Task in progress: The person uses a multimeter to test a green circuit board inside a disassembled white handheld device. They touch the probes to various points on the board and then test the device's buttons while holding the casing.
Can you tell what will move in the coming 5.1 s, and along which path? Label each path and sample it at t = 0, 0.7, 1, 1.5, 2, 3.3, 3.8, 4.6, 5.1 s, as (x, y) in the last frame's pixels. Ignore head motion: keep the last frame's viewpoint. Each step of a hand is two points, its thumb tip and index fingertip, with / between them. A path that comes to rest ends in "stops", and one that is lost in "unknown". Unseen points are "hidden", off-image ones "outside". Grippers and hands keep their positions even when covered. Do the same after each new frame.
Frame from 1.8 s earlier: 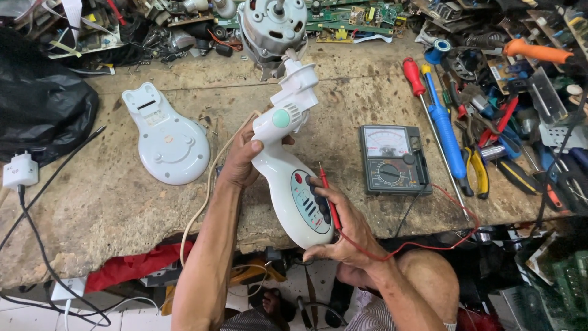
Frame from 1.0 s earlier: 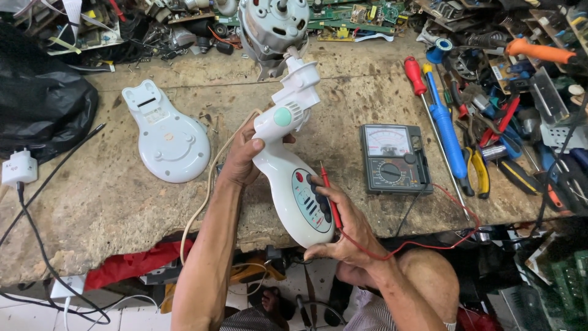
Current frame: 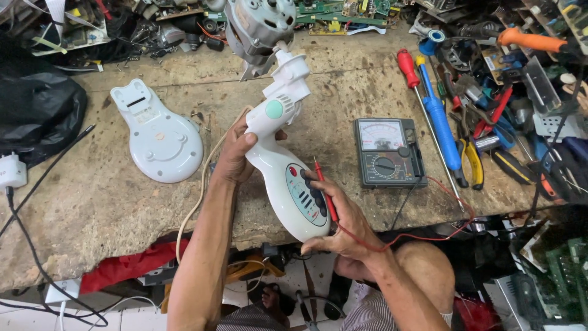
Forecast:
white fan body with exposed motor: (266, 150) (269, 142) (269, 135) (275, 134) (281, 134) (266, 146) (262, 151) stops
red multimeter probe: (325, 191) (330, 184) (333, 181) (330, 176) (330, 179) (322, 191) (320, 197) stops
left hand: (258, 137)/(270, 111) (264, 127)/(272, 107) (264, 121)/(268, 112) (268, 115)/(268, 113) (275, 109)/(276, 113) (251, 129)/(268, 103) (245, 134)/(273, 109) (243, 139)/(272, 115) (244, 140)/(274, 111)
right hand: (300, 252)/(310, 183) (306, 241)/(315, 174) (313, 219)/(316, 166) (321, 201)/(316, 165) (324, 194)/(314, 165) (297, 255)/(308, 181) (292, 257)/(305, 188) stops

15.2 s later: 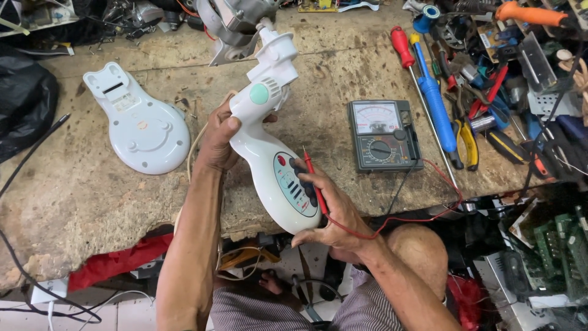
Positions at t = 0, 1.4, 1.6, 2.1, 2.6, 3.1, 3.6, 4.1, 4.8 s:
white fan body with exposed motor: (253, 132) (251, 136) (250, 135) (251, 132) (253, 132) (251, 133) (246, 137) (242, 142) (245, 137)
red multimeter probe: (316, 184) (313, 182) (314, 182) (316, 177) (317, 172) (311, 180) (307, 188) (304, 192) (307, 188)
left hand: (241, 121)/(259, 94) (240, 117)/(254, 93) (240, 116)/(254, 93) (248, 111)/(260, 97) (249, 107)/(261, 97) (239, 105)/(256, 92) (230, 114)/(258, 97) (223, 119)/(252, 100) (227, 115)/(255, 97)
right hand: (291, 246)/(298, 176) (289, 246)/(298, 175) (289, 244)/(298, 174) (291, 229)/(299, 162) (297, 218)/(303, 157) (287, 238)/(295, 173) (280, 248)/(290, 179) (278, 252)/(287, 183) (281, 248)/(290, 180)

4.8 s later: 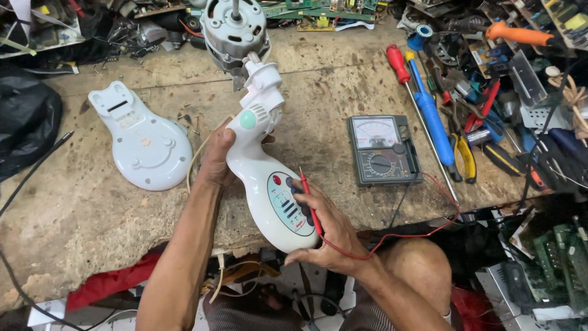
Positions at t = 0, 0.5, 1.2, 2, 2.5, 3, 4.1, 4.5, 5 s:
left hand: (232, 133)/(258, 114) (236, 133)/(255, 118) (242, 130)/(259, 118) (242, 127)/(258, 118) (238, 127)/(257, 118) (239, 128)/(257, 119) (243, 124)/(260, 117) stops

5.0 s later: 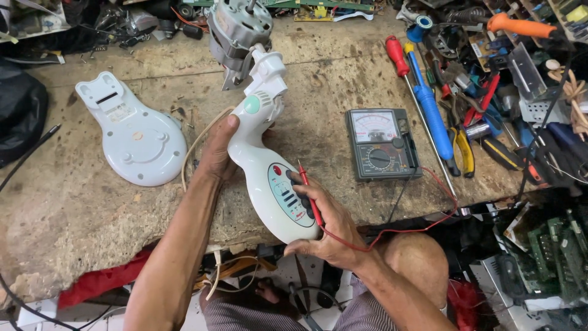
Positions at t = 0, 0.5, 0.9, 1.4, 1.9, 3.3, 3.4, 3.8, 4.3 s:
white fan body with exposed motor: (250, 142) (248, 143) (249, 145) (248, 147) (249, 145) (254, 141) (256, 140) (282, 135) (284, 137)
red multimeter probe: (311, 196) (310, 196) (309, 197) (312, 196) (314, 194) (326, 186) (330, 183) (335, 178) (334, 185)
left hand: (242, 113)/(259, 107) (236, 120)/(261, 113) (236, 120)/(259, 110) (242, 118)/(260, 112) (243, 115)/(259, 113) (250, 112)/(260, 118) (252, 113)/(261, 119) (284, 99)/(273, 113) (289, 95)/(274, 112)
right hand: (283, 256)/(293, 189) (285, 253)/(293, 188) (284, 255)/(294, 187) (286, 255)/(298, 186) (290, 255)/(301, 183) (302, 240)/(307, 169) (310, 234)/(312, 165) (329, 202)/(320, 162) (327, 198)/(316, 163)

